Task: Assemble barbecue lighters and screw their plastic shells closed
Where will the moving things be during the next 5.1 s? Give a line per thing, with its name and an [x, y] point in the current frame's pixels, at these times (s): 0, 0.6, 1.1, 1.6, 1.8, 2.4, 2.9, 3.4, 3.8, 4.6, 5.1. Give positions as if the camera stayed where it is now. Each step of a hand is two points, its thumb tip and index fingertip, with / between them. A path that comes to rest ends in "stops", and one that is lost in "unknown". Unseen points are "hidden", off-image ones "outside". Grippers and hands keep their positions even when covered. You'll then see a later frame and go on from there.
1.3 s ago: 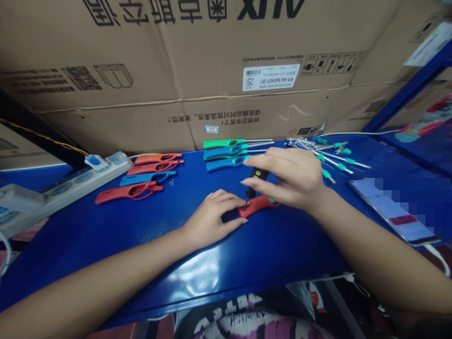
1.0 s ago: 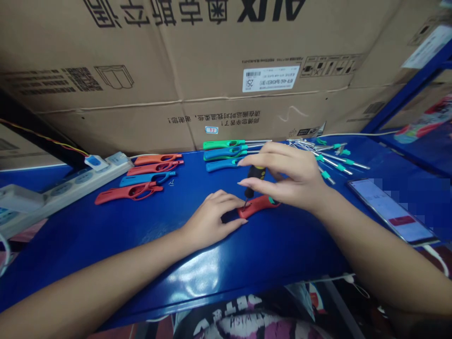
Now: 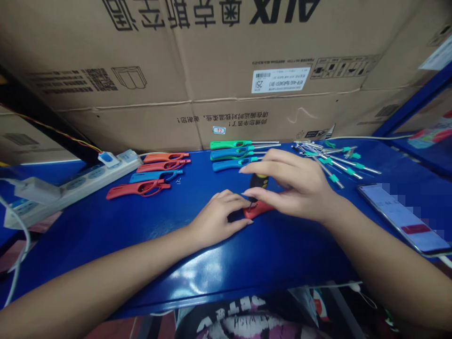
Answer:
black and yellow screwdriver: [258, 184] [257, 182] [266, 182] [265, 184] [264, 185] [266, 177] [253, 184] [263, 183] [258, 187] [260, 182] [260, 179]
right hand: [252, 191]/[241, 173] [254, 185]/[238, 169] [251, 190]/[242, 164] [264, 176]/[240, 166] [257, 186]/[239, 165] [255, 182]/[246, 162] [262, 179]/[236, 166] [252, 191]/[243, 168] [258, 185]/[240, 168] [253, 185]/[241, 165] [261, 177]/[239, 158]

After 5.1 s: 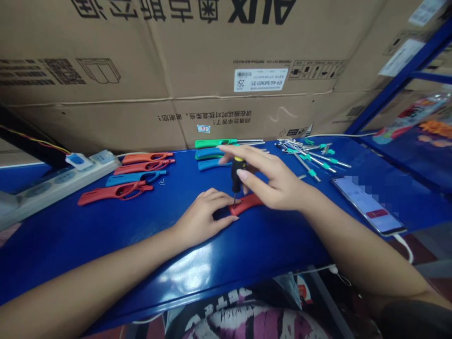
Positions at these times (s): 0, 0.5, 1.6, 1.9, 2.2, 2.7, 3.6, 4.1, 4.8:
black and yellow screwdriver: [237, 176] [247, 175] [289, 149] [290, 154] [291, 153] [293, 156] [297, 161] stops
red barbecue lighter with green trigger: [252, 201] [253, 200] [253, 196] [254, 197] [254, 197] [241, 189] [221, 158] stops
left hand: [238, 219]/[241, 205] [238, 218]/[240, 205] [236, 212]/[239, 196] [236, 211]/[239, 196] [236, 210]/[239, 197] [221, 197]/[224, 186] [203, 163]/[205, 156] stops
right hand: [241, 175]/[220, 157] [230, 183]/[225, 158] [283, 151]/[279, 148] [289, 163]/[283, 155] [290, 163]/[284, 155] [268, 178]/[268, 179] [262, 152]/[260, 153] [260, 161]/[254, 154] [261, 160]/[256, 155]

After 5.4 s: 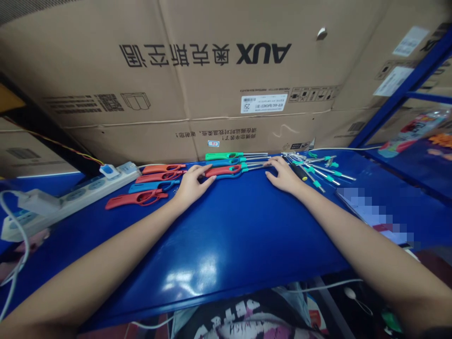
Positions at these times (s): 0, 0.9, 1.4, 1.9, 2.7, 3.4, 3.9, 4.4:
orange lighter shell half: [164, 168] [164, 168] [165, 167] [167, 166] [164, 163] [209, 178] [233, 201] [239, 199]
left hand: [214, 177]/[213, 166] [212, 176]/[210, 165] [184, 156]/[182, 152] [178, 167]/[172, 169] [175, 163]/[172, 168] [226, 175]/[219, 177] [241, 208]/[238, 206] [227, 211]/[223, 197]
right hand: [267, 173]/[263, 167] [266, 173]/[262, 168] [276, 157]/[273, 175] [263, 171]/[262, 178] [259, 177]/[263, 188] [258, 180]/[261, 188] [249, 207]/[244, 209] [262, 199]/[259, 202]

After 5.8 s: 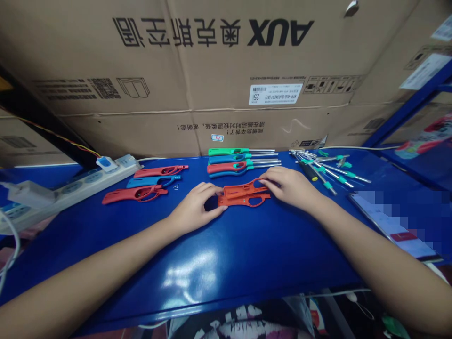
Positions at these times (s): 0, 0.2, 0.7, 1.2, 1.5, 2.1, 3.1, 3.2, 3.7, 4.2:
orange lighter shell half: [245, 189] [248, 180] [246, 219] [246, 216] [242, 209] [241, 213] [245, 212] stops
left hand: [226, 207]/[227, 196] [226, 206]/[226, 196] [227, 205]/[227, 195] [228, 216]/[232, 205] [224, 205]/[229, 202] [228, 222]/[235, 207] stops
right hand: [263, 181]/[259, 182] [267, 177]/[266, 181] [260, 210]/[277, 211] [260, 207]/[255, 204] [258, 203]/[255, 202] [257, 206]/[253, 202] [328, 164]/[328, 159] [329, 164]/[328, 157] [323, 163]/[325, 160] [327, 161]/[328, 158]

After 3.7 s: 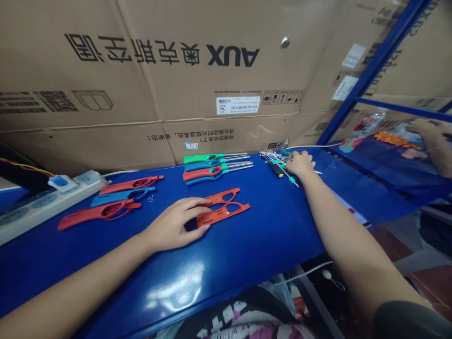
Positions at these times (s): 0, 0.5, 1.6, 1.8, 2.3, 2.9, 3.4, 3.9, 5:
metal nozzle tube with wires: hidden [293, 157] [279, 140] [286, 145] [271, 151] [239, 180] [231, 190] [232, 191] [233, 199]
small green plastic piece: hidden hidden [263, 135] [273, 166] [271, 177] stops
left hand: [207, 225]/[213, 212] [207, 225]/[213, 212] [199, 221]/[210, 211] [200, 220]/[211, 211] [195, 222]/[208, 213] [213, 208]/[212, 189] [215, 218]/[215, 215] [206, 205]/[208, 203] [207, 204]/[210, 200]
right hand: [288, 162]/[289, 159] [290, 160]/[290, 157] [277, 144]/[279, 148] [283, 148]/[285, 151] [267, 151]/[275, 157] [237, 180]/[251, 186] [229, 192]/[237, 195] [234, 194]/[237, 193] [235, 200]/[229, 202]

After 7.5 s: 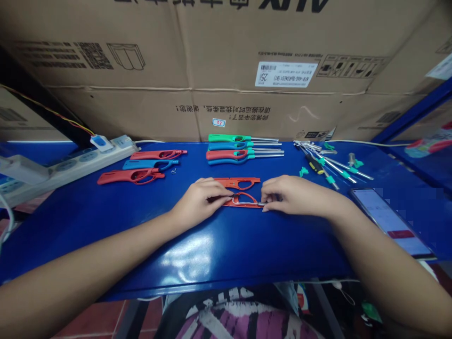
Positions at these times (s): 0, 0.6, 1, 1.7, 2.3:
right hand: [265, 210]/[269, 207] [266, 201]/[269, 205] [263, 202]/[271, 205] [257, 206]/[252, 204] [254, 206]/[252, 207]

